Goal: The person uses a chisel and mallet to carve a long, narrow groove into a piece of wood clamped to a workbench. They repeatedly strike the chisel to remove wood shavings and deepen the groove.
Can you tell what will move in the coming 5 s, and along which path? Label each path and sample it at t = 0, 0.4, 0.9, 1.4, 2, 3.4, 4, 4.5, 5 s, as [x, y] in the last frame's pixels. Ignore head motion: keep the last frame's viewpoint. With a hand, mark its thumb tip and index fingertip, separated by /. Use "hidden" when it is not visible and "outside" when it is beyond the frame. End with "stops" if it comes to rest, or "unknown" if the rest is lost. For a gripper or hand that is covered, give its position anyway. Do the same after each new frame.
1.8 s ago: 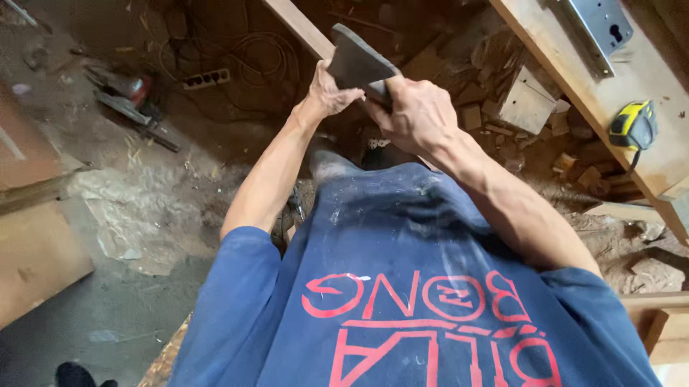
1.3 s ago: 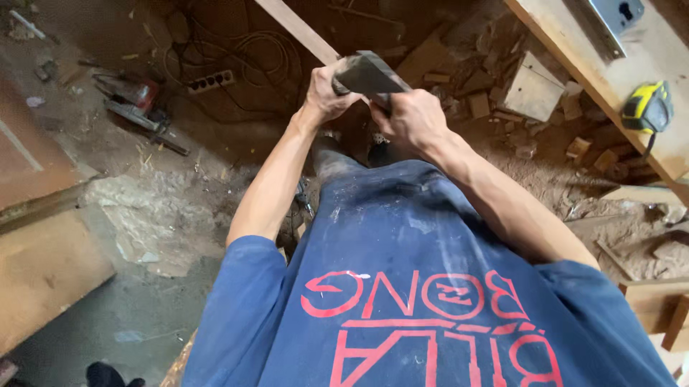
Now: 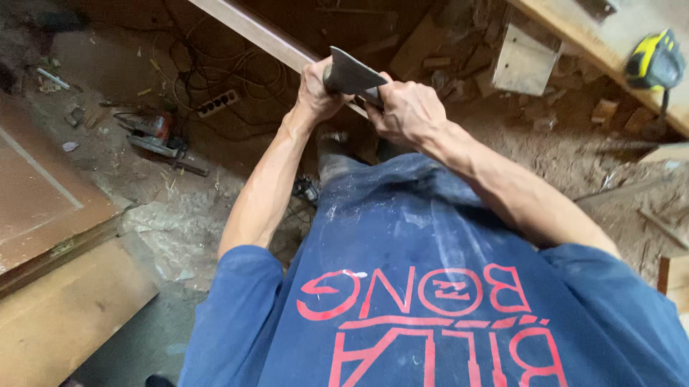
hatchet with wooden handle: [358, 80] [342, 90] [362, 71] [393, 53] [406, 66] [408, 63] [394, 80] [371, 105] [382, 91]
wide-blade chisel with grey handle: [329, 81] [320, 91] [341, 84] [347, 80] [352, 83] [355, 77] [363, 92] [361, 89] [359, 86]
left hand: [356, 84]/[351, 72] [354, 92]/[349, 82] [352, 81]/[339, 61] [359, 85]/[355, 76] [366, 86]/[359, 69] [373, 77]/[366, 72] [382, 94]/[368, 92] [361, 92]/[366, 83] [368, 96]/[370, 83]
right hand: [371, 100]/[384, 87] [360, 112]/[372, 94] [363, 99]/[373, 77] [386, 90]/[395, 66] [396, 103]/[401, 82] [398, 101]/[403, 76] [392, 108]/[396, 106] [380, 119]/[394, 99] [400, 119]/[412, 117]

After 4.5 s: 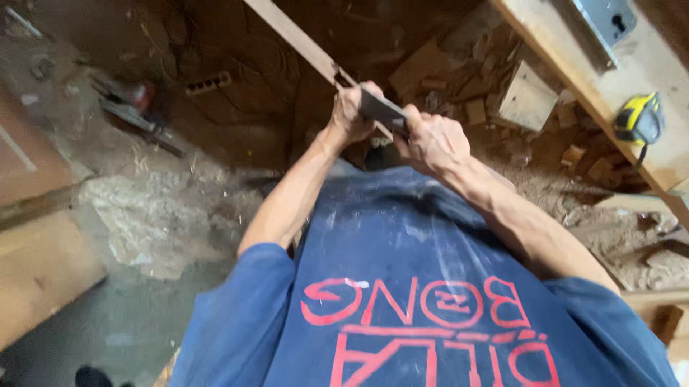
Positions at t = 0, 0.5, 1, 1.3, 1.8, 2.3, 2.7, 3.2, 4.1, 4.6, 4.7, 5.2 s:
hatchet with wooden handle: [386, 113] [395, 101] [455, 114] [454, 99] [403, 119] [412, 126] [415, 113] [457, 113] [418, 132] [411, 129] [409, 106] [440, 97]
wide-blade chisel with grey handle: [375, 96] [375, 92] [373, 89] [387, 98] [382, 111] [377, 124] [354, 90] [393, 102] [384, 115] [385, 114] [381, 106] [364, 70]
left hand: [374, 98]/[381, 91] [379, 103]/[384, 91] [395, 99]/[390, 92] [402, 108]/[398, 99] [395, 123]/[399, 110] [391, 124]/[391, 103] [380, 98]/[374, 89] [412, 112]/[408, 98] [404, 123]/[401, 116] [403, 114]/[400, 106] [401, 111]/[399, 100] [381, 79]/[378, 74]
right hand: [392, 128]/[410, 111] [409, 132]/[420, 131] [442, 141]/[453, 123] [438, 131]/[445, 109] [410, 140]/[430, 127] [414, 144]/[425, 133] [415, 137]/[425, 123] [444, 142]/[457, 122] [414, 150]/[429, 136] [417, 142]/[430, 128] [417, 137]/[430, 128] [429, 127]/[440, 109]

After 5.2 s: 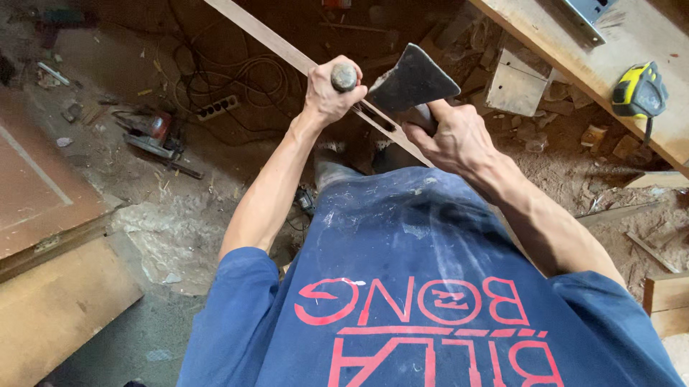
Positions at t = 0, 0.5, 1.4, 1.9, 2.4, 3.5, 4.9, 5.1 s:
hatchet with wooden handle: [417, 95] [357, 107] [402, 80] [396, 65] [373, 70] [359, 88] [356, 110] [353, 113]
wide-blade chisel with grey handle: [343, 77] [335, 66] [317, 44] [328, 58] [331, 66] [305, 71] hidden hidden
left hand: [361, 84]/[358, 79] [355, 94]/[352, 93] [346, 51]/[339, 40] [350, 66]/[340, 60] [349, 67]/[342, 63] [330, 74]/[324, 73] [357, 102]/[357, 101] [352, 102]/[352, 96]
right hand: [409, 125]/[418, 107] [371, 124]/[383, 106] [397, 117]/[400, 93] [386, 108]/[394, 87] [371, 99]/[384, 88] [366, 120]/[375, 100] [370, 129]/[377, 117] [367, 127]/[379, 112]

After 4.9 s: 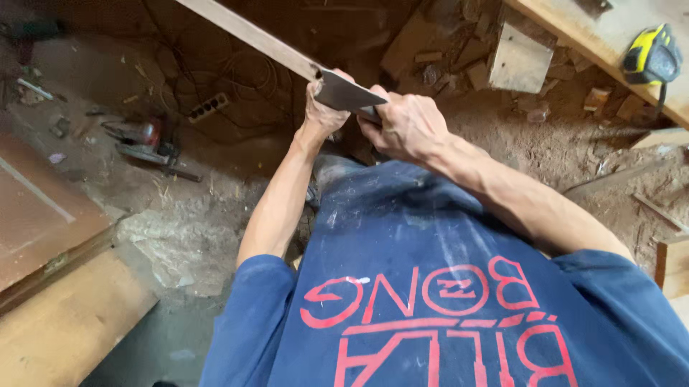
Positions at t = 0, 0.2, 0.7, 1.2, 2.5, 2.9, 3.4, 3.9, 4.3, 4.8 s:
hatchet with wooden handle: [355, 100] [353, 104] [412, 64] [376, 95] [435, 91] [419, 70] [373, 109] [426, 70] [429, 79] [387, 119]
wide-blade chisel with grey handle: hidden hidden [369, 82] [361, 106] [360, 99] [367, 93] [354, 88] [342, 83] [371, 104] [355, 96]
left hand: [355, 90]/[354, 89] [350, 90]/[349, 84] [384, 92]/[375, 75] [378, 104]/[378, 91] [373, 94]/[367, 92] [379, 89]/[372, 74] [370, 103]/[370, 96] [363, 80]/[356, 74] [391, 102]/[377, 101] [383, 119]/[386, 108]
right hand: [371, 119]/[378, 105] [369, 118]/[380, 100] [407, 104]/[415, 78] [392, 123]/[409, 109] [428, 124]/[434, 98] [417, 110]/[423, 85] [388, 131]/[399, 115] [416, 108]/[423, 88] [417, 117]/[421, 94] [397, 145]/[409, 127]

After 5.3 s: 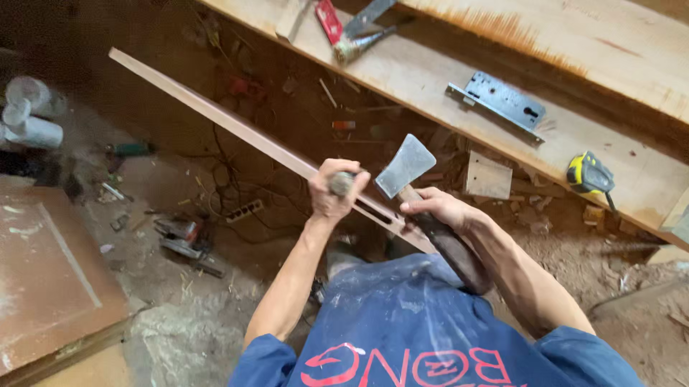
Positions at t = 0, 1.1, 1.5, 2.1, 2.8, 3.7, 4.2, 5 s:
hatchet with wooden handle: [418, 204] [402, 85] [405, 98] [428, 230] [306, 287] [285, 264] [260, 266] [272, 257]
wide-blade chisel with grey handle: [341, 184] [419, 64] stops
narrow chisel with frayed wooden handle: [362, 44] [362, 44] [364, 39] [371, 45] [343, 98] [350, 230] [334, 241] [323, 223]
left hand: [363, 175]/[354, 169] [350, 98]/[347, 77] [352, 68]/[354, 45] [355, 52]/[352, 27] [344, 87]/[356, 58] [338, 243]/[353, 241] [317, 251]/[344, 255] [311, 228]/[323, 234]
right hand: [401, 207]/[400, 209] [386, 75]/[390, 79] [391, 90]/[393, 92] [428, 221]/[436, 219] [308, 279]/[316, 278] [275, 245]/[286, 255] [249, 245]/[273, 262] [270, 236]/[271, 247]

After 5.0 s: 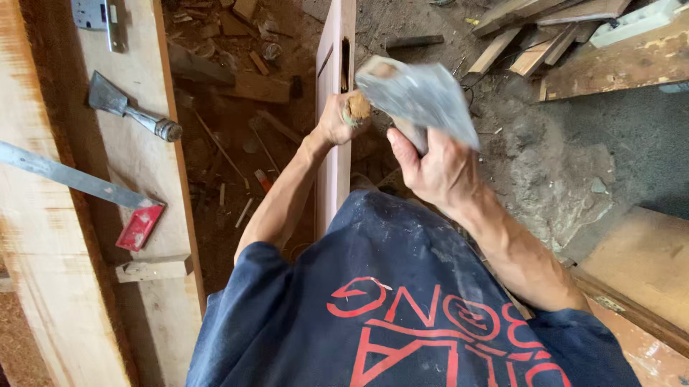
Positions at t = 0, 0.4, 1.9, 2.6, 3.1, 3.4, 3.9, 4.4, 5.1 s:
hatchet with wooden handle: [420, 120] [406, 123] [452, 136] [410, 139] [416, 137] [471, 140] [490, 92] [513, 29] [415, 45]
narrow chisel with frayed wooden handle: [355, 109] [353, 50] [374, 125] [348, 127] [359, 126] [366, 79] outside [383, 28] [380, 31]
left hand: [369, 122]/[369, 107] [370, 60]/[370, 59] [388, 127]/[378, 117] [367, 124]/[361, 116] [378, 125]/[364, 114] [388, 76]/[376, 68] outside [403, 33]/[397, 17] [400, 48]/[389, 14]
right hand: [397, 138]/[409, 131] [396, 140]/[408, 117] [420, 143]/[435, 115] [387, 142]/[403, 119] [405, 146]/[413, 131] [455, 154]/[458, 148] [473, 105]/[473, 85] [475, 43]/[488, 18] [408, 66]/[417, 51]

